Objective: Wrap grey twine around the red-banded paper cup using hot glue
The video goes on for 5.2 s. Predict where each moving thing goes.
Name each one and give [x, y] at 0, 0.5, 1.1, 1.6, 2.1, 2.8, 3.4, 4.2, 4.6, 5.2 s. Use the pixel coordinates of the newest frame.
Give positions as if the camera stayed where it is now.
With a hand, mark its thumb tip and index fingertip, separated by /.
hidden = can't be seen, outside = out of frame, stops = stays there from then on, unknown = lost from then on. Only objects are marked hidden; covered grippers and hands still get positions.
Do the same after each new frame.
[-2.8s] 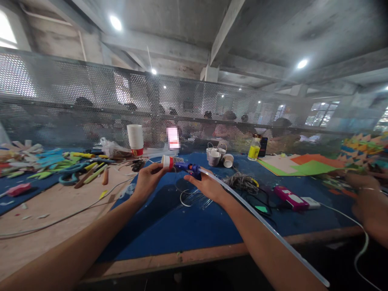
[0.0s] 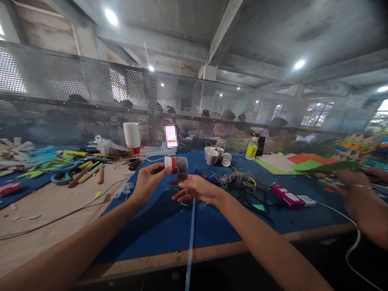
red-banded paper cup wrapped in twine: [176, 165] [179, 174] [183, 180] [183, 180] [183, 180] [184, 181] [185, 182] [180, 172] stops
grey twine: [180, 184] [188, 169] [189, 170] [190, 170] [190, 170] [190, 172] [190, 172] [189, 169] [188, 170] [192, 171]
left hand: [171, 168]/[172, 165] [175, 173]/[177, 172] [178, 178]/[179, 180] [178, 178]/[179, 180] [178, 178]/[179, 180] [178, 179]/[179, 181] [180, 180]/[180, 182] [174, 172]/[175, 171] [173, 172]/[174, 172] [172, 172]/[172, 174]
right hand: [179, 185]/[174, 179] [189, 169]/[188, 172] [190, 168]/[191, 170] [191, 168]/[191, 170] [191, 168]/[192, 171] [191, 169]/[192, 172] [190, 171]/[191, 173] [189, 169]/[190, 164] [189, 172]/[188, 162] [198, 171]/[192, 168]

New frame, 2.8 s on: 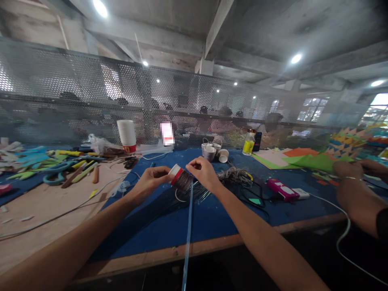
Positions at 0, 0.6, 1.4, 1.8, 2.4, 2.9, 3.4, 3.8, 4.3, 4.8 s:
red-banded paper cup wrapped in twine: [180, 178] [181, 178] [176, 169] [175, 169] [174, 170] [175, 171] [168, 163] stops
blue hot glue gun with long glue stick: [194, 178] [194, 178] [194, 178] [194, 178] [194, 178] [194, 178] [195, 175] [196, 173] [196, 165] [189, 163]
grey twine: [186, 168] [186, 169] [186, 166] [184, 166] [188, 167] [188, 169] [180, 175] [174, 189] stops
left hand: [175, 176]/[176, 178] [176, 177]/[176, 179] [170, 169]/[172, 168] [169, 169]/[170, 169] [168, 169]/[168, 171] [167, 169]/[168, 170] [164, 164]/[165, 164] stops
right hand: [187, 166]/[188, 168] [187, 167]/[188, 169] [185, 165]/[186, 160] [186, 169]/[184, 158] [194, 168]/[189, 165] [189, 169]/[188, 169] [182, 173]/[182, 179] [204, 175]/[203, 171] [201, 171]/[201, 163] [184, 169]/[187, 171]

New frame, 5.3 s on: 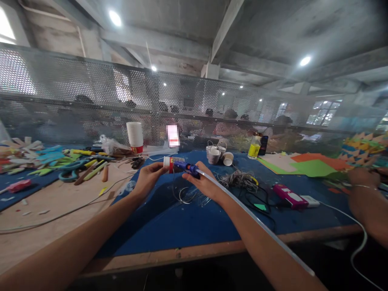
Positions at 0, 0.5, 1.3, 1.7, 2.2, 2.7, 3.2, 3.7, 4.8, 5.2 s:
blue hot glue gun with long glue stick: [192, 170] [192, 170] [191, 170] [191, 170] [190, 171] [189, 171] [189, 172] [189, 173] [202, 169] [200, 177]
right hand: [186, 175]/[194, 178] [186, 175]/[195, 176] [185, 175]/[194, 176] [185, 175]/[196, 177] [184, 176]/[195, 177] [184, 178]/[196, 177] [184, 179]/[196, 178] [184, 179]/[196, 177] [204, 177]/[207, 169] [205, 183]/[206, 176]

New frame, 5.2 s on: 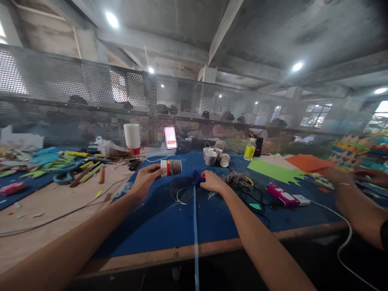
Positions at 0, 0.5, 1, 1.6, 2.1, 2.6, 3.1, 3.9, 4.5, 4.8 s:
red-banded paper cup wrapped in twine: [171, 167] [174, 165] [176, 169] [182, 180] [182, 181] [183, 181] [183, 182] [183, 182] [181, 178] [178, 172]
grey twine: [176, 192] [177, 185] [182, 175] [185, 171] stops
left hand: [168, 169]/[168, 166] [169, 168]/[171, 164] [172, 171]/[174, 168] [178, 180]/[179, 180] [178, 180]/[179, 181] [178, 181]/[179, 181] [177, 182]/[178, 181] [177, 182]/[179, 182] [177, 178]/[177, 178] [174, 173]/[175, 173]
right hand: [202, 184]/[203, 177] [177, 187]/[175, 181] [182, 175]/[182, 178] [187, 170]/[187, 171] [188, 168]/[189, 170] [188, 169]/[189, 171] [188, 169]/[189, 171] [188, 171]/[189, 173] [190, 166]/[191, 170] [189, 167]/[190, 177]

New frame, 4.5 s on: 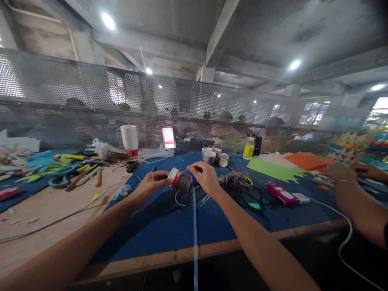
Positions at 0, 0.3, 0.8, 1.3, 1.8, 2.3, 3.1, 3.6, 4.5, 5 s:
red-banded paper cup wrapped in twine: [179, 179] [176, 173] [177, 172] [170, 169] [167, 168] stops
blue hot glue gun with long glue stick: [195, 180] [195, 180] [195, 180] [196, 178] [194, 170] [191, 166] [186, 170] stops
grey twine: [187, 169] [185, 171] [186, 175] [173, 190] stops
left hand: [175, 179]/[175, 180] [172, 174]/[173, 174] [171, 173]/[174, 171] [166, 169]/[167, 169] [163, 169]/[162, 170] unknown
right hand: [189, 167]/[189, 170] [186, 168]/[189, 178] [183, 174]/[186, 165] [202, 181]/[200, 175] [199, 175]/[199, 168] [187, 171]/[189, 171] [182, 177]/[183, 176] stops

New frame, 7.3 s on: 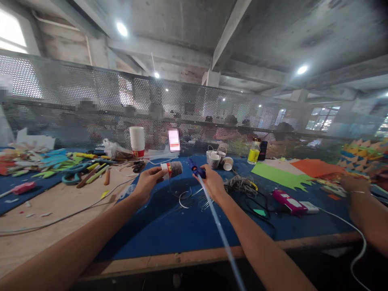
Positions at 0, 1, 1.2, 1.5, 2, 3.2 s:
red-banded paper cup wrapped in twine: [172, 170] [177, 168] [178, 169] [180, 175] [184, 182] [186, 184]
blue hot glue gun with long glue stick: [198, 170] [210, 182] [210, 182] [210, 182] [210, 182] hidden
grey twine: [177, 192] [181, 186] [178, 188] [186, 178] [189, 173] [190, 174]
left hand: [169, 170]/[169, 170] [172, 171]/[173, 167] [173, 172]/[174, 167] [176, 176]/[178, 172] [180, 182]/[182, 180] [180, 184]/[182, 184]
right hand: [197, 176]/[200, 170] [184, 188]/[182, 179] [178, 195]/[174, 188] [186, 177]/[186, 179] [191, 172]/[191, 173] [191, 173]/[191, 175]

